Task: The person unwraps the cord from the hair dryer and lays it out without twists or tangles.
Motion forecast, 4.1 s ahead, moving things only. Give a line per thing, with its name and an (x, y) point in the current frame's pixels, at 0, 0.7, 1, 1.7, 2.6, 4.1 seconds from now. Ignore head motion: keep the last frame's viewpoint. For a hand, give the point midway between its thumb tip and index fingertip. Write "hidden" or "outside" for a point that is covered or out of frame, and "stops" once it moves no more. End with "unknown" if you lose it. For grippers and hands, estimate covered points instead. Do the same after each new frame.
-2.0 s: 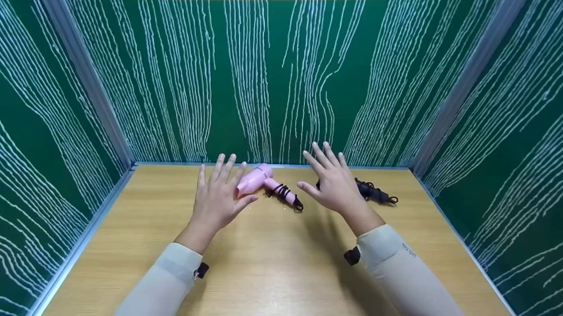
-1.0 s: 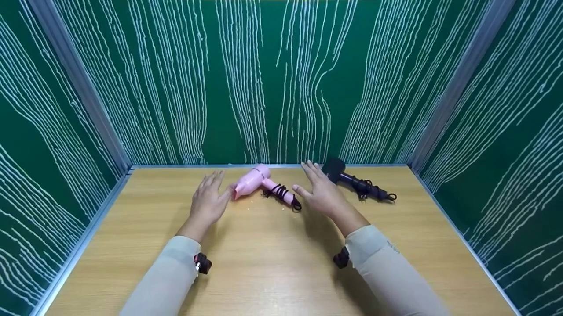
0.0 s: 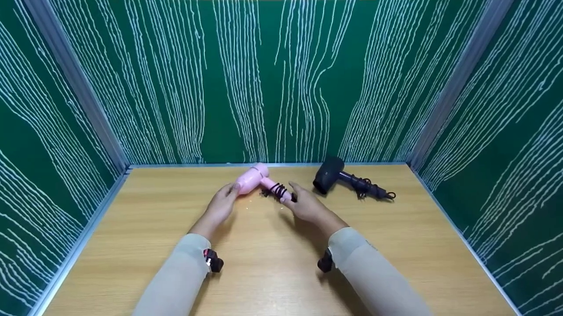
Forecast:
pink hair dryer with black cord: (258, 178) (258, 182) (259, 188) (261, 196) (263, 194) (259, 208)
left hand: (248, 181) (249, 184) (254, 190) (261, 196) (265, 192) (267, 197)
right hand: (296, 188) (294, 193) (294, 193) (293, 203) (296, 198) (301, 196)

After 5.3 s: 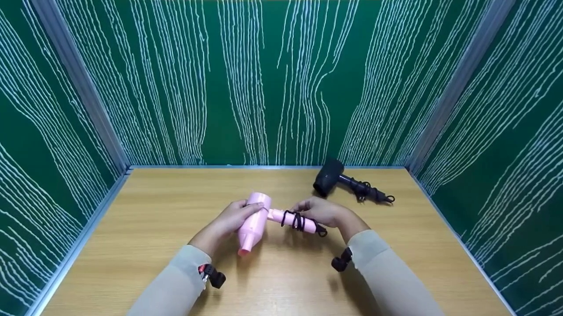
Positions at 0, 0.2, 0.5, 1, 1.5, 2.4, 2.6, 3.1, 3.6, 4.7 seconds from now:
pink hair dryer with black cord: (261, 214) (261, 214) (258, 213) (257, 211) (252, 204) (252, 196) (257, 194) (259, 198) (258, 203) (256, 210)
left hand: (271, 202) (270, 202) (267, 202) (263, 199) (258, 194) (258, 188) (262, 187) (266, 190) (266, 194) (265, 200)
right hand: (305, 214) (304, 210) (303, 204) (301, 200) (292, 210) (295, 221) (296, 221) (300, 212) (305, 208) (310, 192)

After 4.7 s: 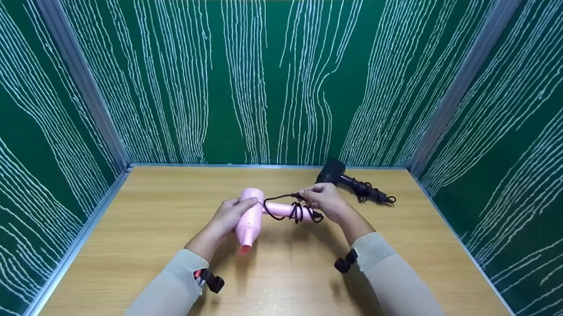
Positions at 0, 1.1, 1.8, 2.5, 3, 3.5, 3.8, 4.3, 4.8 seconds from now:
pink hair dryer with black cord: (257, 209) (251, 203) (247, 200) (246, 195) (247, 195) (251, 198) (253, 201) (252, 204) (250, 207)
left hand: (266, 199) (258, 194) (254, 192) (252, 188) (252, 187) (257, 190) (259, 192) (260, 197) (259, 198)
right hand: (311, 192) (307, 187) (304, 198) (303, 206) (305, 207) (310, 207) (311, 204) (316, 204) (315, 197)

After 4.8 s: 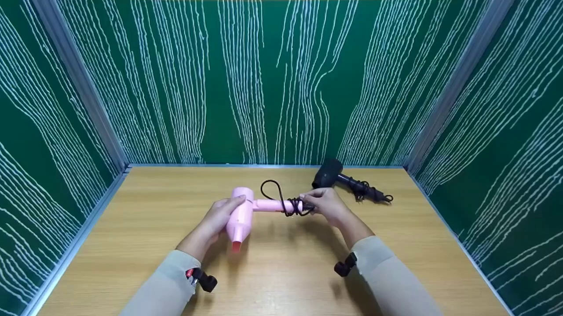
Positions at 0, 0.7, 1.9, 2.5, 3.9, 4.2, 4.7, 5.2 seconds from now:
pink hair dryer with black cord: (247, 206) (245, 207) (238, 200) (234, 197) (238, 193) (238, 194) (239, 198) (239, 199)
left hand: (256, 197) (253, 200) (242, 193) (237, 191) (241, 187) (242, 188) (245, 190) (246, 193)
right hand: (312, 196) (313, 186) (306, 184) (303, 186) (311, 192) (312, 191) (314, 188) (316, 185)

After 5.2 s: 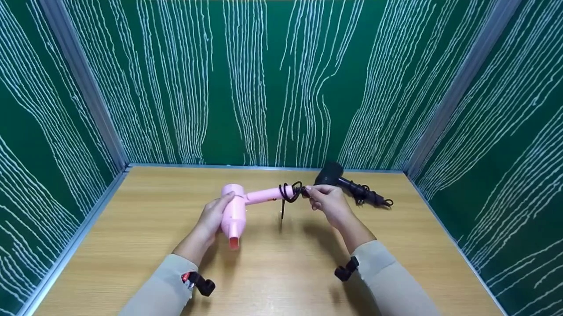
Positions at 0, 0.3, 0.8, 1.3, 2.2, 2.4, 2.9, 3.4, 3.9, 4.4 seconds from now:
pink hair dryer with black cord: (240, 201) (241, 203) (240, 205) (238, 203) (231, 200) (229, 198) (227, 197) (227, 195) (232, 195) (236, 199)
left hand: (247, 195) (247, 196) (247, 197) (244, 196) (232, 193) (230, 193) (230, 191) (230, 190) (237, 189) (243, 192)

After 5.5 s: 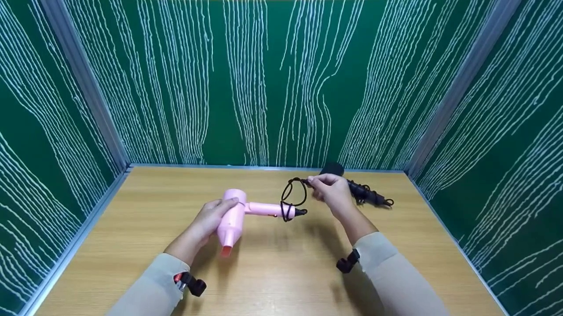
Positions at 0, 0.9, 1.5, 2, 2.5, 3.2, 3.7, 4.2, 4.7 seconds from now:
pink hair dryer with black cord: (239, 209) (233, 202) (229, 199) (228, 197) (230, 195) (232, 194) (235, 200) (238, 209) (238, 212)
left hand: (247, 200) (237, 194) (232, 192) (230, 190) (232, 188) (237, 189) (241, 192) (246, 198) (246, 201)
right hand: (321, 179) (319, 172) (323, 173) (324, 176) (324, 180) (324, 183) (322, 182) (321, 175) (326, 165)

